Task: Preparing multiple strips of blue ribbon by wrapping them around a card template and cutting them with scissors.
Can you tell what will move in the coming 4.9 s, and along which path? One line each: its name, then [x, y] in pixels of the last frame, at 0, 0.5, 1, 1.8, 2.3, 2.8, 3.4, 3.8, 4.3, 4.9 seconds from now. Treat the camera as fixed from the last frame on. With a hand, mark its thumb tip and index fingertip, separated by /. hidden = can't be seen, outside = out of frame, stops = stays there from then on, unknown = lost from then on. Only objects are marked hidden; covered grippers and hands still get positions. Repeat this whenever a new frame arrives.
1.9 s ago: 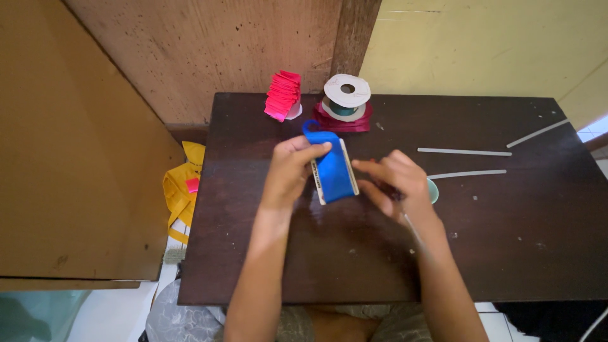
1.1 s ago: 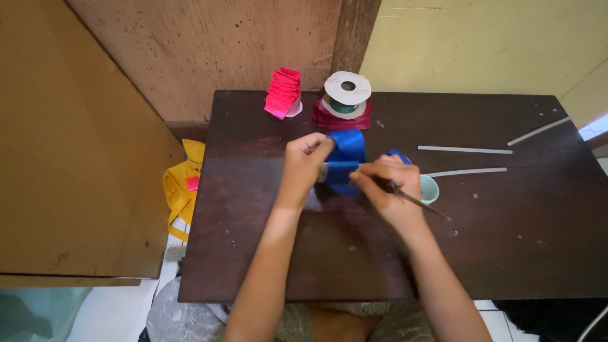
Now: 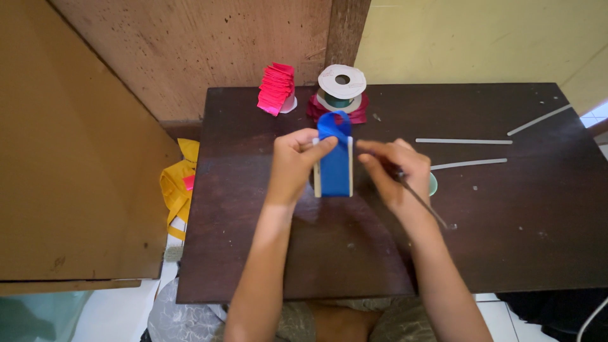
red-handled scissors: [410, 190] [396, 215] [383, 209] [435, 157] [415, 158] [392, 153] [376, 132] [384, 134] [401, 121] [378, 149]
white card template: [333, 167] [338, 172] [322, 185] [376, 133] [340, 138] [327, 153] [321, 156] [325, 155] [359, 170] [315, 149]
blue satin ribbon: [333, 163] [338, 168] [324, 163] [368, 138] [340, 137] [326, 147] [321, 152] [326, 151] [352, 161] [314, 149]
left hand: [335, 140]/[331, 139] [341, 145]/[339, 142] [328, 136]/[331, 135] [292, 131]/[275, 103] [317, 127]/[327, 141] [324, 142]/[327, 145] [311, 126]/[317, 130] [330, 142]/[329, 137] [299, 127]/[314, 115] [299, 133]/[321, 121]
right hand: [359, 158]/[359, 147] [363, 165]/[350, 174] [337, 185]/[336, 183] [382, 139]/[389, 145] [349, 142]/[356, 139] [338, 159]/[335, 152] [331, 158]/[338, 150] [344, 142]/[350, 135] [362, 141]/[355, 145] [322, 170]/[325, 165]

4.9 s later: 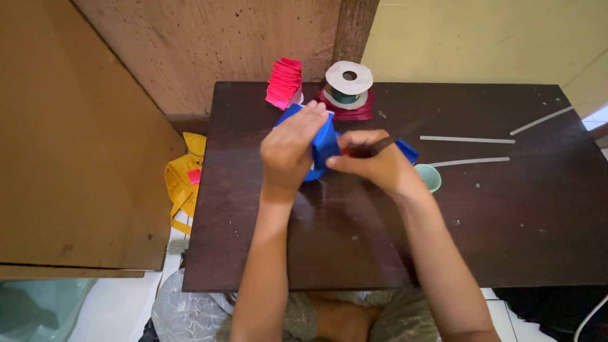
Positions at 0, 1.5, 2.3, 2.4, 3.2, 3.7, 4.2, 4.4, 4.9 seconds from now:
red-handled scissors: [385, 143] [392, 150] [396, 169] [405, 161] [419, 160] [428, 156] [426, 150] [408, 138] [393, 137]
white card template: [324, 141] [319, 127] [329, 141] [334, 144] [350, 137] [359, 139] [340, 138] [325, 130] [311, 126]
blue satin ribbon: [323, 141] [316, 128] [324, 141] [329, 144] [350, 135] [359, 135] [339, 135] [323, 128] [309, 125]
left hand: [309, 123]/[332, 112] [313, 117]/[305, 102] [328, 136]/[327, 115] [335, 139]/[335, 118] [327, 117]/[325, 98] [352, 137]/[352, 126] [334, 131]/[334, 122] [317, 123]/[318, 117] [308, 114]/[308, 107]
right hand: [329, 162]/[332, 157] [343, 139]/[342, 138] [341, 145]/[335, 137] [350, 137]/[341, 133] [360, 138]/[363, 138] [367, 129]/[373, 121] [384, 135]/[389, 102] [378, 148]/[396, 97] [423, 178]/[351, 151]

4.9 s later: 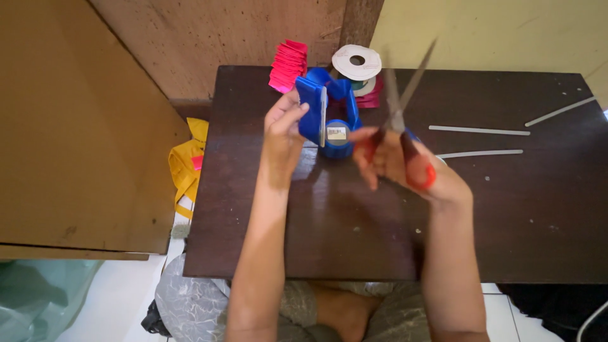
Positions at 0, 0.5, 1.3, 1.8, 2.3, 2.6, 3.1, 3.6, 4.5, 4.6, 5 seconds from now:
red-handled scissors: [397, 123] [369, 158] [394, 155] [389, 159] [390, 154] [392, 162] [393, 156] [391, 158] [391, 158] [390, 158] [388, 153]
white card template: [313, 111] [313, 113] [336, 127] [344, 135] [345, 132] [343, 132] [341, 133] [343, 133] [343, 135] [344, 135] [347, 139]
blue satin ribbon: [311, 110] [311, 112] [336, 126] [344, 133] [345, 130] [344, 131] [342, 131] [343, 132] [343, 134] [344, 135] [347, 139]
left hand: [310, 98]/[310, 91] [307, 106]/[304, 97] [332, 122]/[334, 116] [342, 130]/[345, 124] [342, 127]/[345, 121] [341, 125]/[343, 119] [339, 127]/[342, 121] [339, 128]/[342, 121] [339, 130]/[344, 122] [341, 132]/[345, 122] [343, 135]/[347, 128]
right hand: [427, 168]/[353, 138] [396, 188]/[392, 195] [428, 183]/[404, 194] [427, 194]/[397, 199] [429, 185]/[397, 190] [429, 197]/[397, 204] [432, 186]/[401, 192] [427, 192]/[396, 194] [420, 191]/[392, 192] [420, 190]/[394, 194] [421, 186]/[394, 188]

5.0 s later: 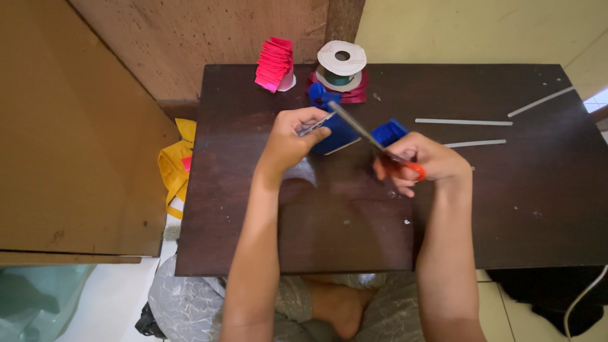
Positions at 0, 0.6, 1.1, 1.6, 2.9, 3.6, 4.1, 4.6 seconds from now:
red-handled scissors: [375, 144] [369, 150] [345, 162] [434, 108] [380, 131] [378, 138] [378, 134] [383, 142]
white card template: [335, 132] [316, 120] [318, 123] [349, 107] [323, 102] [318, 108] [323, 108] [324, 112]
blue satin ribbon: [335, 132] [316, 120] [318, 123] [350, 108] [323, 102] [318, 108] [323, 108] [324, 112]
left hand: [331, 129]/[334, 121] [315, 115]/[315, 110] [318, 116]/[312, 102] [357, 122]/[349, 88] [315, 106]/[316, 117] [314, 111]/[315, 122] [320, 113]/[318, 124] [321, 116]/[318, 127]
right hand: [408, 175]/[383, 179] [341, 133]/[344, 116] [336, 144]/[329, 148] [375, 108]/[401, 108] [427, 148]/[351, 171] [425, 161]/[408, 190] [429, 158]/[410, 189] [434, 165]/[401, 193]

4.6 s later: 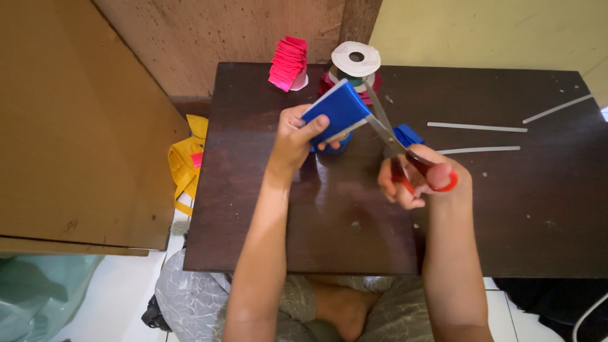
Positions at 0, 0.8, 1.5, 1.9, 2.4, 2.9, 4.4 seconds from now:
white card template: [336, 113] [335, 113] [341, 119] [337, 117] [336, 116] [338, 120] [345, 127]
blue satin ribbon: [336, 113] [335, 113] [342, 119] [338, 117] [337, 116] [339, 120] [346, 126]
left hand: [332, 116]/[329, 128] [330, 116]/[329, 127] [338, 120]/[334, 131] [334, 120]/[328, 130] [332, 118]/[329, 130] [336, 123]/[330, 133] [345, 126]/[337, 139]
right hand: [446, 170]/[411, 197] [450, 171]/[425, 204] [446, 175]/[423, 204] [440, 185]/[416, 208] [444, 187]/[417, 206] [439, 188]/[416, 204] [435, 182]/[413, 203]

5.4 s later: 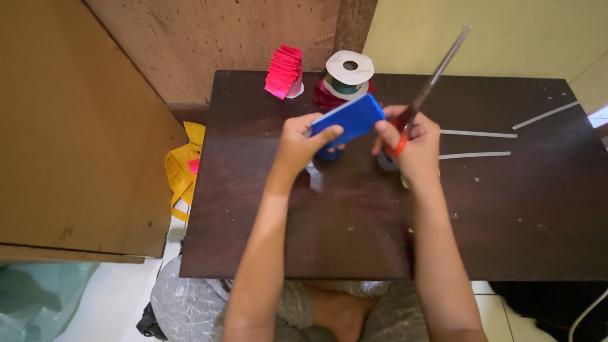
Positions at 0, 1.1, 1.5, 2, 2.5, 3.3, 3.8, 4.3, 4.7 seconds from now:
red-handled scissors: [419, 101] [390, 106] [390, 112] [388, 112] [405, 110] [362, 139] [384, 128] [339, 127] [338, 127]
white card template: [347, 120] [322, 94] [338, 113] [335, 108] [329, 137] stops
blue satin ribbon: [348, 120] [338, 100] [345, 116] [340, 108] [320, 109] [362, 110] [348, 102] [256, 82] [281, 82]
left hand: [349, 130]/[338, 136] [318, 104]/[321, 110] [333, 118]/[334, 121] [325, 109]/[323, 109] [312, 121]/[305, 123] [338, 110]/[349, 120] [339, 113]/[340, 115] [261, 95]/[260, 101] [279, 94]/[279, 101]
right hand: [375, 122]/[381, 115] [350, 130]/[355, 118] [353, 130]/[361, 140] [355, 125]/[363, 137] [367, 117]/[376, 130] [367, 137]/[358, 132] [357, 124]/[371, 115] [350, 158]/[360, 145] [351, 149]/[355, 144]

